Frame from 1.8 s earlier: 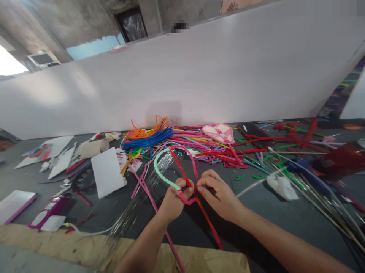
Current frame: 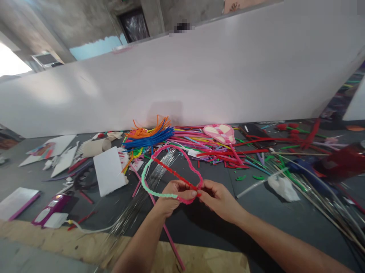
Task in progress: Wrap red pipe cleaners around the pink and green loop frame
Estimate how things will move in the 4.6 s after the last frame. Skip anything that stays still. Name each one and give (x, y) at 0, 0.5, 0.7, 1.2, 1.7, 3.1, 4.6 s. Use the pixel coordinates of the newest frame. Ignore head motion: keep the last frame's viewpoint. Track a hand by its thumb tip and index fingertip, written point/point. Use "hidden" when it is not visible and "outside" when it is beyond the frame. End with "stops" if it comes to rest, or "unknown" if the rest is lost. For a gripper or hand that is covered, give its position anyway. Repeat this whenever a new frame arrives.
pink and green pipe cleaner loop frame with red stem: (173, 174) (176, 180) (175, 180) (178, 173) (194, 158) (216, 163) (208, 157)
left hand: (199, 193)/(197, 194) (199, 200)/(196, 201) (199, 203)/(195, 203) (198, 197)/(197, 198) (196, 186)/(194, 183) (199, 186)/(196, 188) (199, 186)/(195, 182)
right hand: (195, 192)/(199, 197) (196, 194)/(201, 199) (195, 193)/(200, 199) (195, 188)/(200, 196) (204, 179)/(204, 182) (202, 186)/(204, 196) (204, 183)/(201, 182)

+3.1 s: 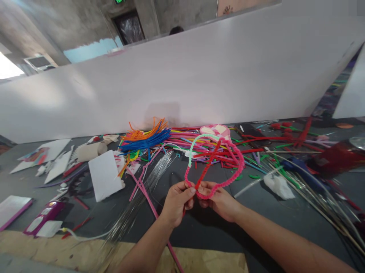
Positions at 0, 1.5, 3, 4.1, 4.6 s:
pink and green pipe cleaner loop frame with red stem: (212, 164) (204, 158) (202, 157) (218, 167) (204, 156)
left hand: (196, 188)/(194, 190) (196, 188)/(192, 184) (188, 180)/(190, 185) (201, 198)/(196, 196) (193, 188)/(192, 185)
right hand: (198, 188)/(201, 197) (201, 185)/(198, 184) (200, 196)/(195, 196) (200, 190)/(204, 196) (198, 187)/(196, 190)

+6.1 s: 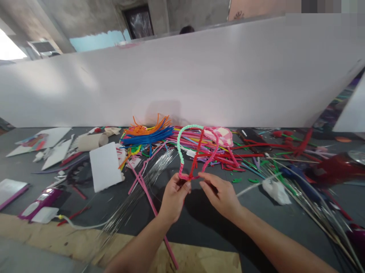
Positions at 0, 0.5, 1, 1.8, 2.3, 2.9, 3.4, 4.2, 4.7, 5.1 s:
pink and green pipe cleaner loop frame with red stem: (197, 152) (198, 154) (196, 153) (205, 158) (198, 157) (200, 157) (199, 160) (197, 163) (193, 162) (188, 162)
left hand: (191, 181)/(188, 178) (191, 182)/(189, 180) (191, 181)/(187, 179) (195, 184)/(192, 185) (193, 181)/(193, 184) (193, 180)/(194, 182) unknown
right hand: (203, 184)/(198, 177) (198, 189)/(190, 181) (201, 182)/(197, 179) (202, 177)/(198, 181) (203, 177)/(200, 181) (201, 173)/(198, 178) unknown

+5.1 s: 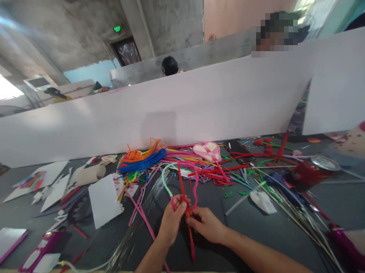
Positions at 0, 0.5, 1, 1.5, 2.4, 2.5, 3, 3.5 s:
pink and green pipe cleaner loop frame with red stem: (182, 187) (172, 203) (174, 206) stops
left hand: (186, 203)/(187, 199) (169, 211)/(171, 205) (172, 216)/(173, 210) stops
right hand: (188, 220)/(190, 227) (196, 174)/(192, 174) (191, 165)/(192, 163) (209, 171)/(206, 173) (222, 179)/(218, 175) (223, 181)/(219, 179) (206, 178)/(201, 172) (208, 153)/(207, 154)

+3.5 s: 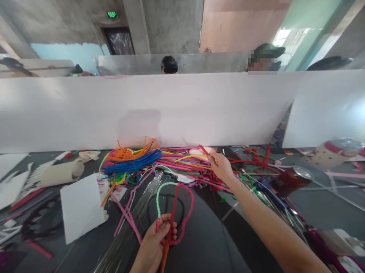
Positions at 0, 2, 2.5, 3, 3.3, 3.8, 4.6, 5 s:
pink and green pipe cleaner loop frame with red stem: (174, 212) hidden hidden (176, 208) (175, 210) (178, 212) (196, 198) (181, 192)
bent red pipe cleaner: (265, 165) (265, 165) (265, 165) (254, 156) (245, 146) (203, 147) (238, 178) (226, 175)
right hand: (208, 156)/(206, 158) (226, 148)/(227, 145) unknown

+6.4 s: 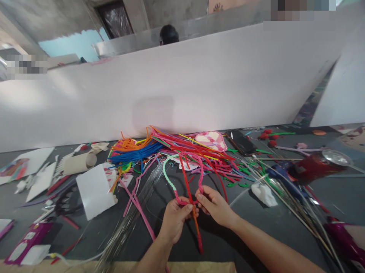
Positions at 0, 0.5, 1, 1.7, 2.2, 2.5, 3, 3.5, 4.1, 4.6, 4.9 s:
pink and green pipe cleaner loop frame with red stem: (185, 179) (190, 174) (184, 175) (177, 183) (189, 190) (189, 189) (182, 185) (181, 185) (185, 186) stops
left hand: (194, 204)/(190, 204) (194, 204)/(193, 201) (190, 201)/(188, 200) (190, 201)/(190, 202) (201, 210)/(199, 211) (201, 210)/(199, 211) (197, 206)/(195, 207) (197, 206)/(196, 208) (199, 206)/(196, 208) (199, 207)/(197, 208) (201, 209)/(199, 209)
right hand: (196, 194)/(198, 199) (199, 191)/(200, 196) (189, 208)/(194, 213) (192, 208)/(194, 215) (208, 196)/(198, 195) (208, 194)/(199, 193) (195, 197)/(199, 203) (197, 198)/(196, 196) (201, 196)/(201, 197) (202, 193)/(200, 192) (207, 182)/(204, 187)

